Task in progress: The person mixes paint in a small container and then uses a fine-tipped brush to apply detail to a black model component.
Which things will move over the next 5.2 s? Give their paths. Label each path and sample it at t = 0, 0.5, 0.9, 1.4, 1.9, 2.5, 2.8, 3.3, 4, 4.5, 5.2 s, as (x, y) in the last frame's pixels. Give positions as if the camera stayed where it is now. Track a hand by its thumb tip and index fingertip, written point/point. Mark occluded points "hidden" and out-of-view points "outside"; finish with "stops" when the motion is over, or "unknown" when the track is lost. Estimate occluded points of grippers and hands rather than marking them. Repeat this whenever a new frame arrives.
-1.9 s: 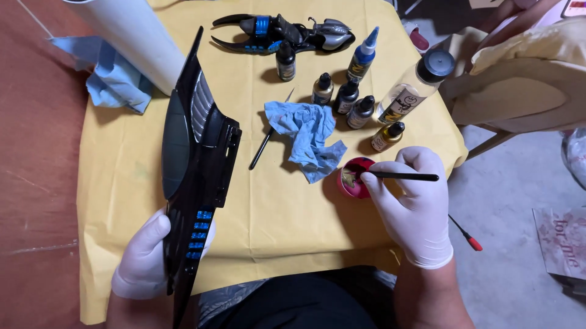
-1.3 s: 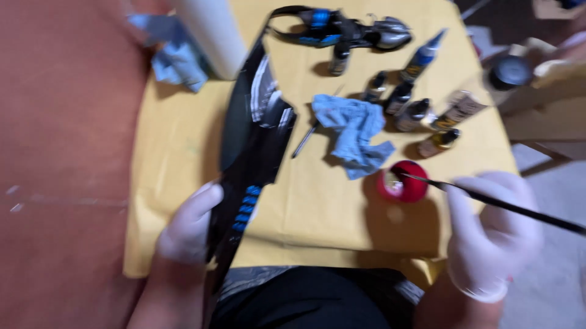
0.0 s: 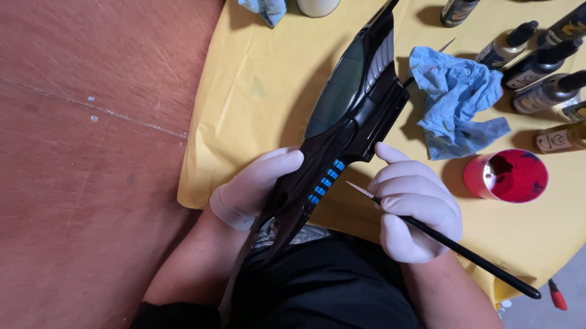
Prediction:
fine-tipped black paintbrush: (443, 239) (443, 238) (440, 239) (440, 244) (440, 244) (450, 242) (460, 232) (453, 233) (446, 236) (431, 235) (424, 234)
left hand: (302, 155)/(315, 173) (301, 154)/(305, 177) (297, 151)/(321, 162) (295, 154)/(323, 160) (295, 153)/(326, 154) (301, 165)/(316, 166) (302, 164)/(315, 166) (300, 165)/(313, 164) (300, 165)/(313, 166) stops
right hand: (389, 210)/(389, 205) (388, 214)/(393, 208) (386, 213)/(391, 210) (384, 220)/(388, 216) (383, 221)/(387, 216) (391, 227)/(393, 214) (402, 220)/(405, 205) (391, 212)/(393, 204) (383, 213)/(387, 205) (370, 220)/(375, 212) (363, 218)/(368, 212)

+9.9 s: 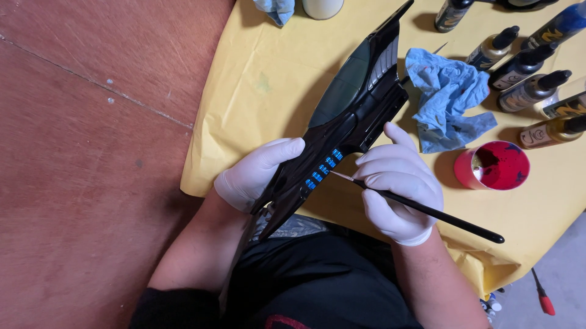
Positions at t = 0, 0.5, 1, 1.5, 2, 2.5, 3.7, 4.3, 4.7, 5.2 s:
black model vehicle body with tinted canopy: (339, 126) (339, 126) (339, 125) (339, 125) (338, 125) (338, 123) (337, 123) (337, 124) (272, 106) (189, 67)
fine-tipped black paintbrush: (417, 206) (416, 206) (418, 205) (415, 205) (417, 205) (410, 215) (407, 216) (413, 215) (461, 186) (435, 182)
left hand: (301, 148)/(314, 151) (301, 148)/(315, 151) (301, 148)/(315, 152) (302, 148)/(315, 151) (303, 148)/(316, 151) (303, 144)/(317, 148) (302, 146)/(316, 149) (301, 145)/(315, 149) (246, 127)/(278, 145) (168, 120)/(231, 108)
right hand: (361, 190)/(366, 186) (360, 189)/(364, 185) (363, 191)/(367, 187) (360, 191)/(364, 187) (363, 190)/(367, 186) (360, 196)/(364, 188) (355, 195)/(360, 187) (362, 196)/(366, 187) (421, 184)/(420, 176) (398, 178)/(403, 174)

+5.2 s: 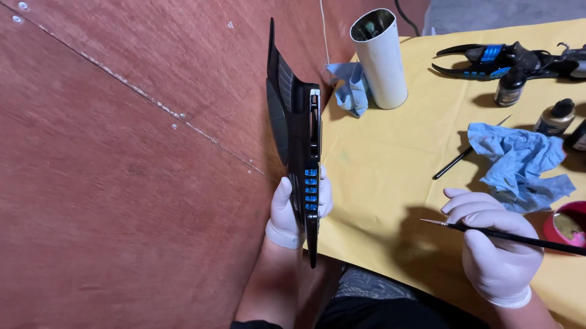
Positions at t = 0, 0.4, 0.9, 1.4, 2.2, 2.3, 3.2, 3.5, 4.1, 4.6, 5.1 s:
black model vehicle body with tinted canopy: (300, 151) (304, 150) (316, 150) (335, 155) (417, 168) (416, 168) (424, 159) (427, 163) (433, 168) stops
fine-tipped black paintbrush: (505, 236) (503, 236) (509, 238) (496, 246) outside outside (519, 241) (509, 236) (512, 253) (507, 254) (504, 254)
left hand: (286, 182)/(324, 175) (290, 179)/(323, 174) (301, 179)/(328, 176) (320, 184)/(335, 172) (387, 191)/(406, 188) (386, 191)/(405, 191) (390, 183)/(413, 185) (397, 184)/(418, 184) (404, 185)/(422, 188) stops
right hand: (466, 230)/(471, 227) (461, 229)/(466, 227) (456, 226)/(456, 223) (456, 235)/(448, 225) outside outside (481, 234)/(491, 227) (474, 226)/(479, 219) (471, 223)/(470, 220) (469, 220)/(466, 219) (469, 222)/(466, 218)

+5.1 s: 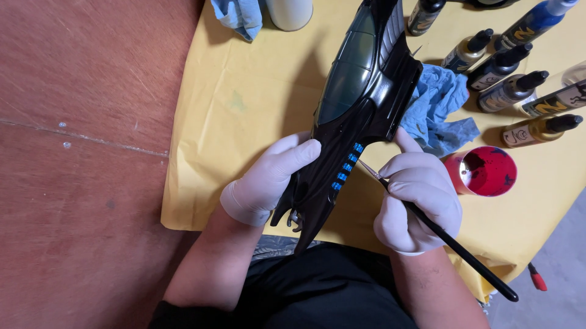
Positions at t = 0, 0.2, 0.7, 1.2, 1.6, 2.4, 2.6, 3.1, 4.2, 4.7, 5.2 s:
black model vehicle body with tinted canopy: (351, 118) (350, 117) (351, 117) (351, 118) (351, 117) (351, 118) (351, 118) (351, 118) (326, 114) (327, 112) (346, 107)
fine-tipped black paintbrush: (437, 229) (437, 229) (437, 230) (437, 230) (436, 230) (438, 230) (440, 232) (441, 230) (571, 205) (543, 188) (470, 230)
left hand: (318, 143)/(337, 147) (319, 143)/(338, 144) (319, 143)/(339, 146) (319, 144)/(338, 142) (319, 144)/(338, 144) (319, 143)/(340, 148) (319, 144)/(340, 145) (319, 144)/(340, 144) (293, 142)/(320, 136) (294, 141)/(316, 149) (304, 136)/(327, 145)
right hand: (397, 191)/(396, 189) (396, 190)/(395, 189) (396, 191)/(395, 189) (396, 190)/(395, 189) (396, 190)/(395, 189) (396, 193)/(395, 190) (397, 191)/(395, 192) (397, 193)/(396, 191) (519, 179)/(524, 180) (505, 170)/(511, 168) (441, 224)/(455, 212)

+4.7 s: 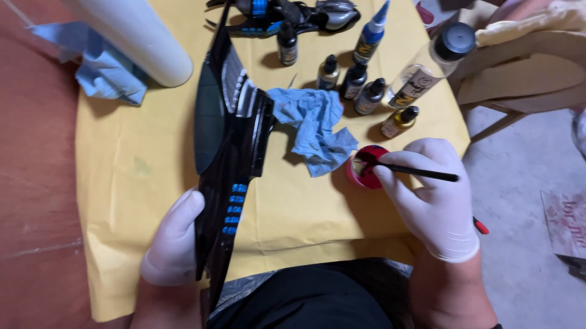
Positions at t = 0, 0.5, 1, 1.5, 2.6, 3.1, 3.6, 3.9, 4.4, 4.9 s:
black model vehicle body with tinted canopy: (227, 154) (238, 147) (241, 152) stops
fine-tipped black paintbrush: (408, 171) (348, 234) (327, 226) (327, 230) stops
left hand: (202, 191)/(227, 190) (208, 184)/(235, 185) (209, 188)/(241, 179) (212, 187)/(242, 184) (210, 188)/(240, 182) (211, 189)/(239, 187) (211, 189)/(240, 183) stops
right hand: (379, 164)/(383, 161) (326, 236)/(335, 222) (290, 215)/(294, 214) (290, 214)/(292, 213) (286, 208)/(285, 214) stops

